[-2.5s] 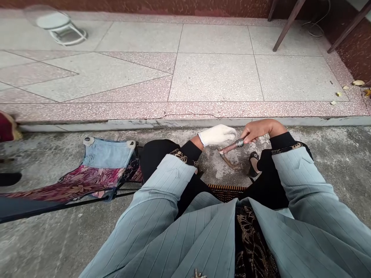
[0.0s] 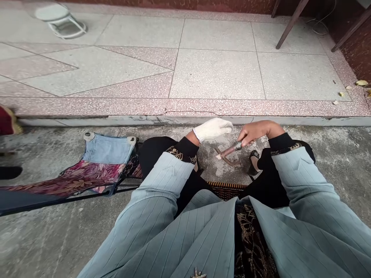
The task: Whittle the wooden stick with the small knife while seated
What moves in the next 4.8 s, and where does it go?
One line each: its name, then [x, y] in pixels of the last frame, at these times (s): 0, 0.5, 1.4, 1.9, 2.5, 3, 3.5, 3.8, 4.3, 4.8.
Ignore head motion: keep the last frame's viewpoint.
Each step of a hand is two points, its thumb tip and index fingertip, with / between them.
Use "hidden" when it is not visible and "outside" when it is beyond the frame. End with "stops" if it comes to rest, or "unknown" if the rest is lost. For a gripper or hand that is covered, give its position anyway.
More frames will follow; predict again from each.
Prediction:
wooden stick wrapped with wire: [237, 146] [255, 103] [240, 133] [236, 133] [239, 164] [240, 150] [234, 143] [239, 182] [248, 151] [244, 204]
left hand: [232, 130]/[232, 132] [239, 133]/[237, 138] [234, 133]/[234, 136] [232, 154]/[231, 157] [231, 164]/[230, 163] [228, 159]/[228, 160] [227, 162]/[228, 161] [234, 172]/[233, 170] [236, 176]/[236, 175] [232, 175]/[233, 174]
right hand: [243, 145]/[243, 147] [252, 106]/[256, 111] [245, 137]/[243, 139] [239, 137]/[243, 141] [243, 165]/[245, 166] [240, 153]/[241, 155] [235, 146]/[239, 150] [244, 185]/[247, 184] [248, 159]/[246, 155] [253, 209]/[245, 203]

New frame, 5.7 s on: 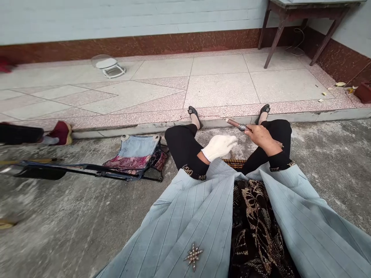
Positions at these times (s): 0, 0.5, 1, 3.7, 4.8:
wooden stick wrapped with wire: [243, 128] [246, 128] [251, 119] hidden [270, 112]
left hand: [236, 143]/[234, 142] [239, 130]/[240, 135] [244, 141]/[246, 145] [244, 145]/[244, 147] [238, 124]/[241, 122]
right hand: [246, 131]/[246, 131] [251, 135]/[244, 134] [253, 125]/[250, 125] unknown

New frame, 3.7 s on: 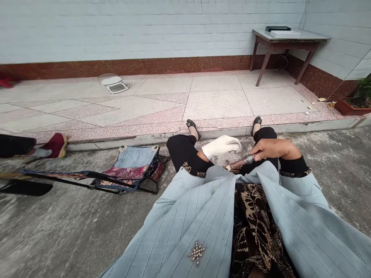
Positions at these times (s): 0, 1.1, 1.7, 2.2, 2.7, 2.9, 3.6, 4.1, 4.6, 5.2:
wooden stick wrapped with wire: hidden [259, 119] [283, 114] [251, 120] [245, 129] [242, 127] [252, 122] [251, 120] [252, 130] [253, 156]
left hand: [239, 148]/[240, 151] [234, 130]/[236, 129] [210, 125]/[210, 125] [214, 136]/[221, 124] [226, 132]/[229, 132] [229, 135]/[231, 136] [238, 141]/[241, 144] [238, 140]/[241, 142] [234, 136]/[237, 139] [242, 150]/[240, 152]

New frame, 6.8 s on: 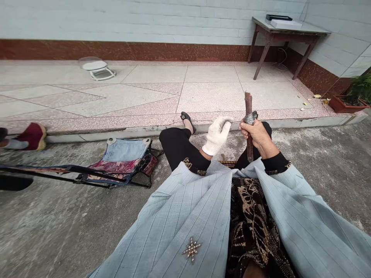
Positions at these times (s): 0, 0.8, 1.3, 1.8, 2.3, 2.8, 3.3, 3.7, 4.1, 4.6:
wooden stick wrapped with wire: [249, 126] [254, 122] [257, 121] [259, 121] [258, 121] [259, 120] [253, 125] [251, 124] [248, 128] [251, 127]
left hand: [229, 123]/[233, 121] [226, 129]/[229, 120] [226, 124]/[229, 118] [228, 120]/[233, 119] [231, 125]/[232, 117] [220, 116]/[229, 117] [236, 129]/[241, 135] [241, 129]/[238, 132] [227, 127]/[227, 130] [228, 131]/[233, 129]
right hand: [239, 123]/[242, 123] [243, 121]/[244, 122] [247, 120]/[249, 120] [249, 118]/[251, 119] [249, 117]/[252, 118] [247, 119]/[250, 120] [242, 125]/[245, 124] [239, 126]/[243, 126] [236, 128]/[240, 130] [243, 124]/[246, 126]

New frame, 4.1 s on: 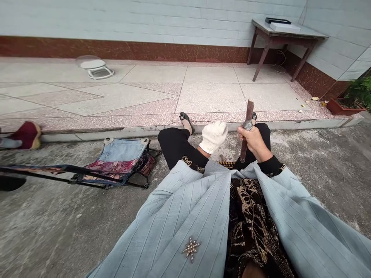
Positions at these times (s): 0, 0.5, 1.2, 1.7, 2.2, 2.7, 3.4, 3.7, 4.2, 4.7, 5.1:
wooden stick wrapped with wire: [247, 130] [250, 128] [249, 128] [239, 127] [245, 121] [249, 115] [248, 117] [245, 117] [252, 118] [251, 121] [249, 124]
left hand: [227, 128]/[226, 131] [227, 132]/[232, 131] [227, 138]/[229, 137] [226, 137]/[229, 138] [232, 121]/[236, 125] [234, 121]/[237, 118] [226, 116]/[230, 115] [227, 117]/[230, 115] [225, 114]/[225, 113] [222, 112]/[223, 114] [230, 123]/[238, 112]
right hand: [235, 129]/[239, 131] [242, 125]/[245, 127] [239, 126]/[244, 126] [242, 131]/[240, 132] [248, 122]/[240, 120] [249, 107]/[243, 105] [248, 107]/[243, 108] [246, 109]/[243, 109] [253, 108]/[250, 109] [253, 110]/[251, 112] [250, 109]/[249, 112]

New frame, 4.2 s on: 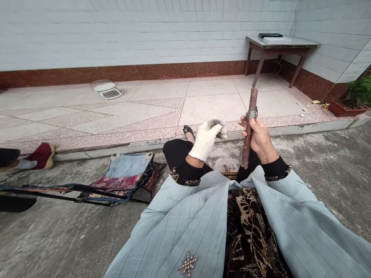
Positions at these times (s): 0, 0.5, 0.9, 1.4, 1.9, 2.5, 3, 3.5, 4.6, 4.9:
wooden stick wrapped with wire: [250, 127] [250, 130] [248, 133] [247, 134] [248, 134] [248, 134] [249, 133] [243, 136] [246, 138] [247, 134]
left hand: [223, 125]/[223, 124] [220, 123]/[221, 125] [229, 133]/[235, 122] [228, 133]/[231, 129] [227, 135]/[234, 130] [224, 130]/[229, 134] [219, 129]/[225, 132] [223, 140]/[224, 136] [232, 140]/[234, 138] [232, 142]/[232, 141]
right hand: [250, 117]/[248, 118] [250, 119]/[250, 121] [248, 118]/[247, 121] [246, 119]/[245, 120] [247, 118]/[246, 121] [247, 120]/[246, 123] [248, 125]/[247, 125] [241, 132]/[239, 129] [244, 127]/[245, 129] [242, 127]/[243, 126]

